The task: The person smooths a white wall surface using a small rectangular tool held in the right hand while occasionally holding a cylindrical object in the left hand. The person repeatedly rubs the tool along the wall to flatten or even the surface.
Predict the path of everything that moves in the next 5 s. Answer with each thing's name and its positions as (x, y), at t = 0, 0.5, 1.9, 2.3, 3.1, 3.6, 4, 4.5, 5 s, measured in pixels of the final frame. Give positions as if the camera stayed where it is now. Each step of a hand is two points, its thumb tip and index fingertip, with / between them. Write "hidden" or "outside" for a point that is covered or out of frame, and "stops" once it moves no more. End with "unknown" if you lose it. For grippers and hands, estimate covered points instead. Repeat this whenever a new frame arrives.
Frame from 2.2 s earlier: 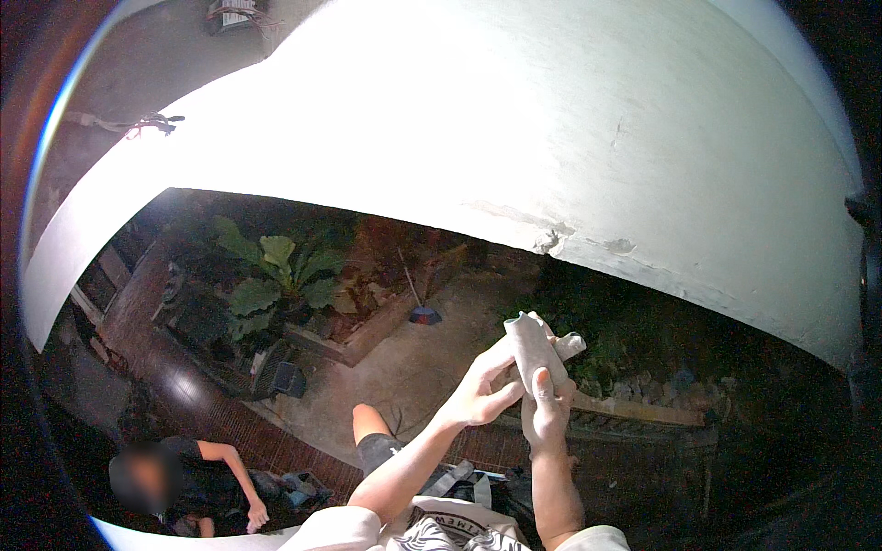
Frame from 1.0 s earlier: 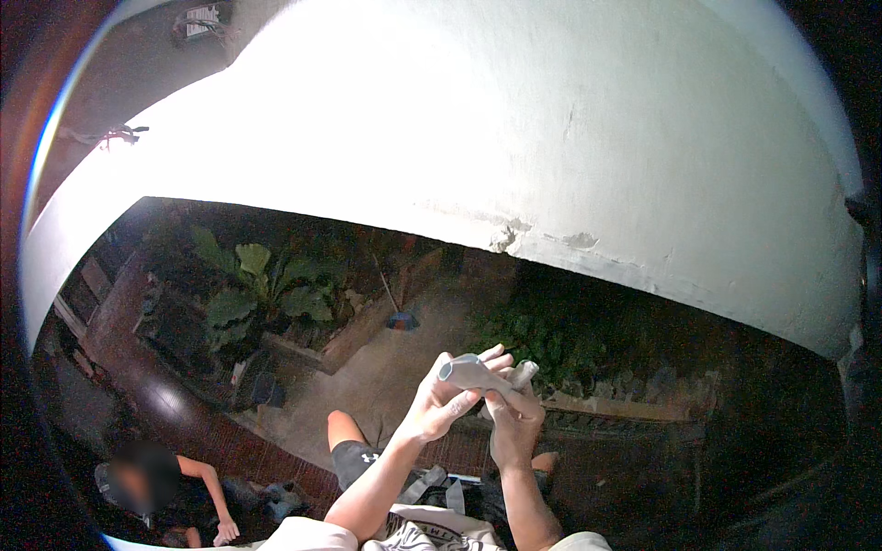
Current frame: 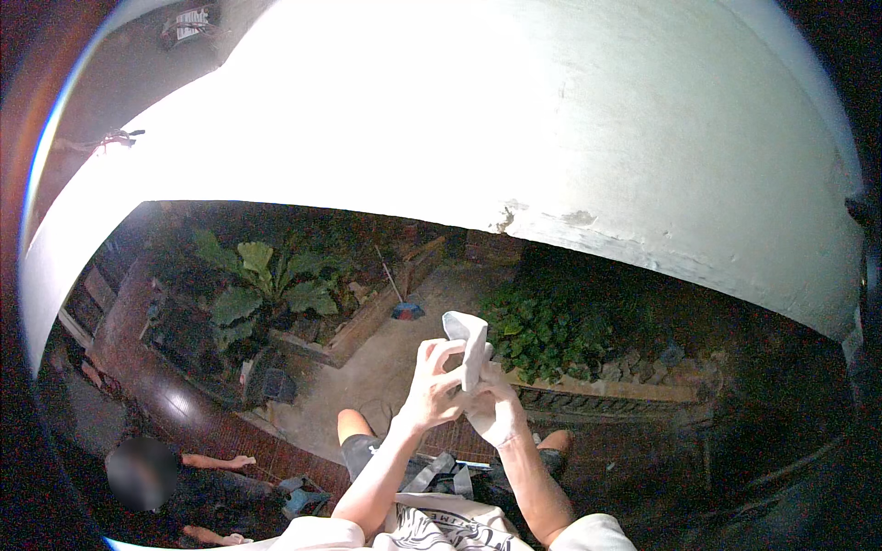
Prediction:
folded gray sandpaper sheet: (470, 344) (461, 317) (393, 66) (318, 76) (298, 171) (337, 164) (400, 203) (274, 193) (316, 182)
rolled gray sandpaper tube: (506, 365) (482, 360) (602, 58) (623, 67) (610, 68) (614, 66) (602, 62) stops
left hand: (481, 391)/(480, 372) (436, 337)/(431, 335) (431, 83)/(424, 41) (402, 101)/(401, 72) (306, 167)/(292, 158) (346, 181)/(341, 152) (394, 216)/(406, 182) (285, 175)/(269, 166) (327, 194)/(317, 162)
right hand: (486, 368)/(469, 362) (502, 335)/(471, 327) (605, 79)/(599, 46) (620, 85)/(592, 52) (610, 75)/(588, 44) stops

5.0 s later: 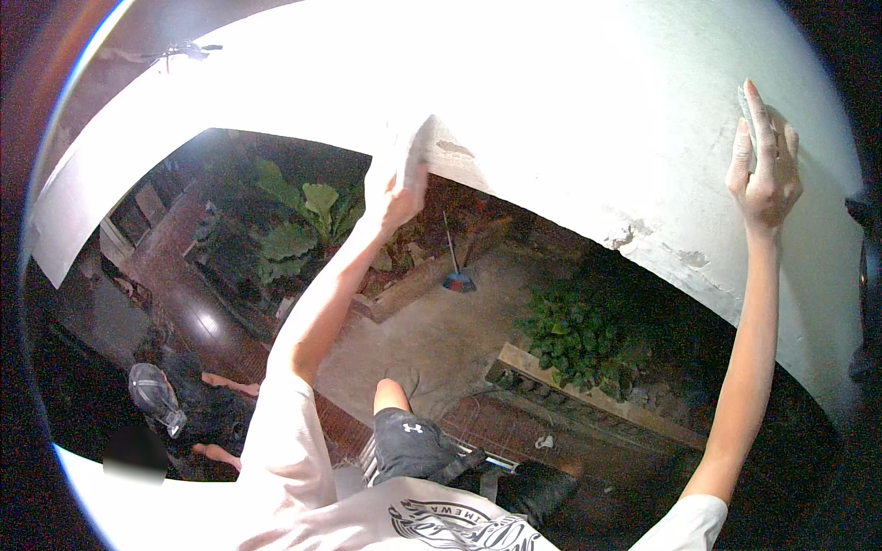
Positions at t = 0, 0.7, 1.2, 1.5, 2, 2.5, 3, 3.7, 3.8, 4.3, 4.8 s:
folded gray sandpaper sheet: (411, 146) (421, 144) (413, 126) (408, 123) (412, 127) (406, 21) outside outside outside outside (366, 96)
rolled gray sandpaper tube: (747, 113) (746, 113) (756, 117) (749, 119) (747, 124) (764, 126) (750, 146) (730, 155) (722, 161) (693, 180) (592, 252)
left hand: (420, 161)/(416, 124) (427, 163)/(427, 128) (435, 133)/(408, 103) (431, 139)/(408, 112) (434, 138)/(409, 104) (423, 53)/(409, 25) outside outside outside outside (379, 114)/(368, 95)
right hand: (745, 123)/(747, 90) (746, 124)/(747, 95) (744, 129)/(738, 99) (742, 129)/(730, 97) (738, 131)/(725, 96) (752, 139)/(745, 102) (737, 152)/(728, 113) (718, 163)/(709, 130) (711, 171)/(701, 137) (685, 185)/(667, 162) (593, 257)/(552, 267)

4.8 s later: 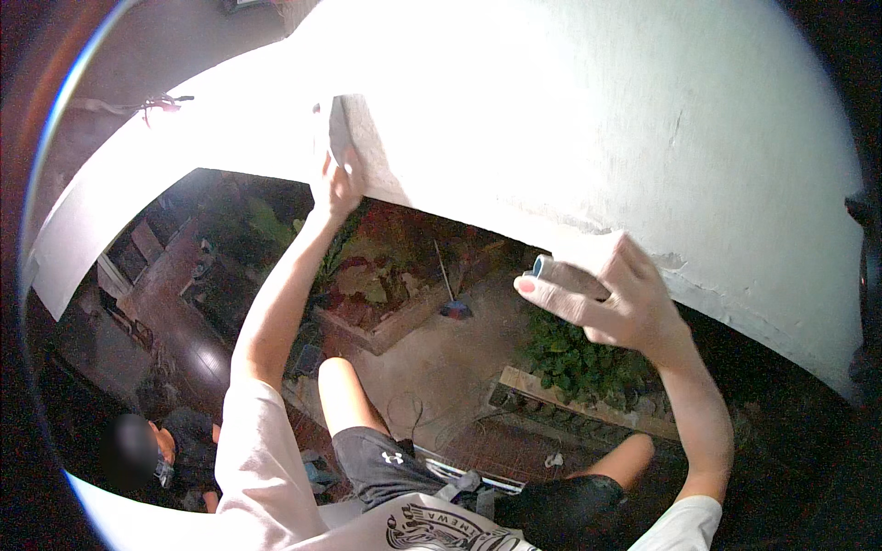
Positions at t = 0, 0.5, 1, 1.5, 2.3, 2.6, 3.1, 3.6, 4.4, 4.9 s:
folded gray sandpaper sheet: (335, 131) (344, 141) (329, 162) (308, 183) (321, 166) (447, 169) (308, 179) (433, 179) (495, 334) (492, 366)
rolled gray sandpaper tube: (568, 277) (716, 87) (675, 60) (693, 56) (695, 47) (687, 57) (685, 54) (690, 56) (633, 182) (464, 387)
left hand: (349, 149)/(338, 130) (357, 140)/(343, 124) (345, 160)/(322, 146) (314, 173)/(297, 163) (336, 165)/(317, 147) (452, 189)/(448, 142) (329, 171)/(303, 156) (427, 205)/(442, 169) (495, 355)/(480, 320) (454, 380)/(476, 374)
right hand: (570, 281)/(522, 299) (703, 77)/(684, 37) (679, 77)/(641, 43) (684, 76)/(660, 43) (691, 51)/(664, 4) (695, 39)/outside (683, 65)/(648, 21) (686, 75)/(654, 34) (622, 198)/(598, 164) (466, 408)/(465, 376)

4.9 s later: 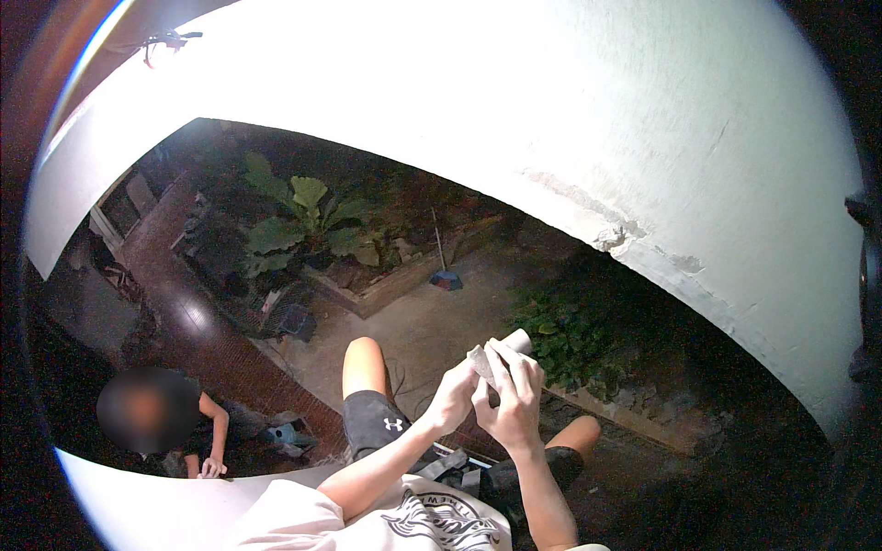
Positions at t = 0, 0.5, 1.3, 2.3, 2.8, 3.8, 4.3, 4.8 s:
folded gray sandpaper sheet: (507, 346) (522, 384) (639, 212) (603, 222) (671, 277) (705, 297) (691, 284) (755, 277)
rolled gray sandpaper tube: (484, 365) (497, 389) (478, 353) (448, 203) (455, 186) (498, 193) (490, 194) (510, 195)
left hand: (470, 356)/(489, 351) (503, 398)/(511, 388) (488, 350)/(499, 350) (459, 170)/(469, 189) (475, 169)/(481, 188) (521, 187)/(512, 200) (515, 194)/(504, 198) (532, 199)/(523, 200)
right hand: (483, 386)/(486, 354) (527, 391)/(508, 371) (612, 235)/(609, 200) (579, 256)/(585, 218) (633, 287)/(657, 258) (666, 297)/(703, 281) (669, 292)/(701, 267) (718, 273)/(753, 255)

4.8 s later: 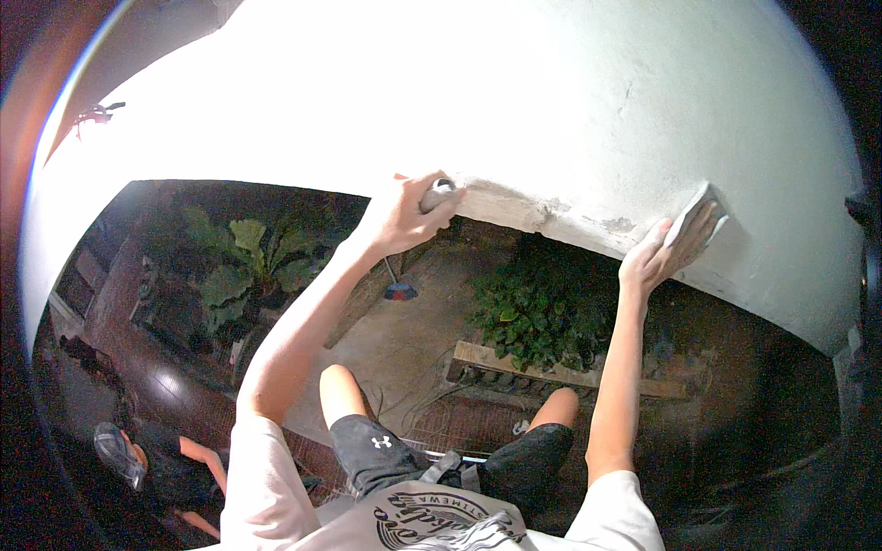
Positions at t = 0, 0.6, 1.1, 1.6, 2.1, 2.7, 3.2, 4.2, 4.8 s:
folded gray sandpaper sheet: (696, 219) (633, 218) (699, 185) (532, 102) (393, 105) (337, 83) (277, 66) (536, 200) (637, 242)
rolled gray sandpaper tube: (437, 194) (443, 193) (432, 198) (431, 199) (469, 231) hidden hidden (430, 303) (481, 373)
left hand: (458, 193)/(450, 196) (469, 198)/(456, 202) (462, 203)/(456, 202) (459, 204)/(448, 207) (475, 239)/(478, 218) (534, 240)/(544, 220) (553, 248)/(548, 205) (453, 307)/(453, 294) (494, 373)/(502, 361)
right hand: (656, 223)/(690, 198) (624, 237)/(639, 202) (633, 198)/(649, 158) (534, 150)/(508, 107) (422, 126)/(390, 100) (332, 100)/(300, 84) (273, 102)/(243, 85) (542, 231)/(514, 207) (622, 272)/(614, 244)

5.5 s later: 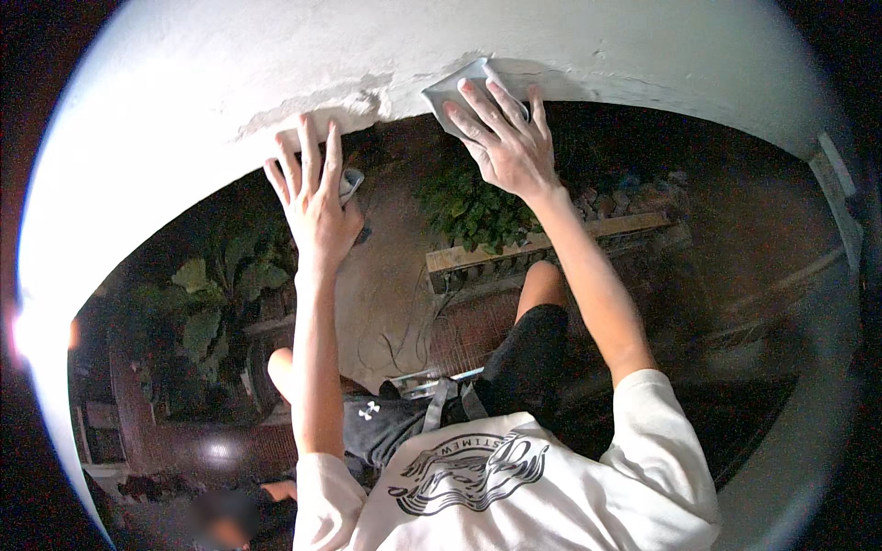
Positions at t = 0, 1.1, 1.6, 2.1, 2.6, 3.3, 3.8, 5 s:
folded gray sandpaper sheet: (473, 99) (429, 84) (426, 92) (435, 93) (437, 92) (334, 97) (240, 113) (247, 120)
rolled gray sandpaper tube: (349, 185) (346, 187) (202, 406) (196, 525) outside (202, 311) (386, 294) (244, 247)
left hand: (338, 191)/(335, 120) (343, 184)/(332, 127) (232, 285)/(207, 283) unknown
right hand: (472, 129)/(461, 94) (410, 132)/(398, 86) (406, 141)/(392, 98) (413, 140)/(402, 95) (414, 139)/(405, 94) (340, 151)/(301, 113) (280, 158)/(221, 132) (265, 167)/(221, 141)

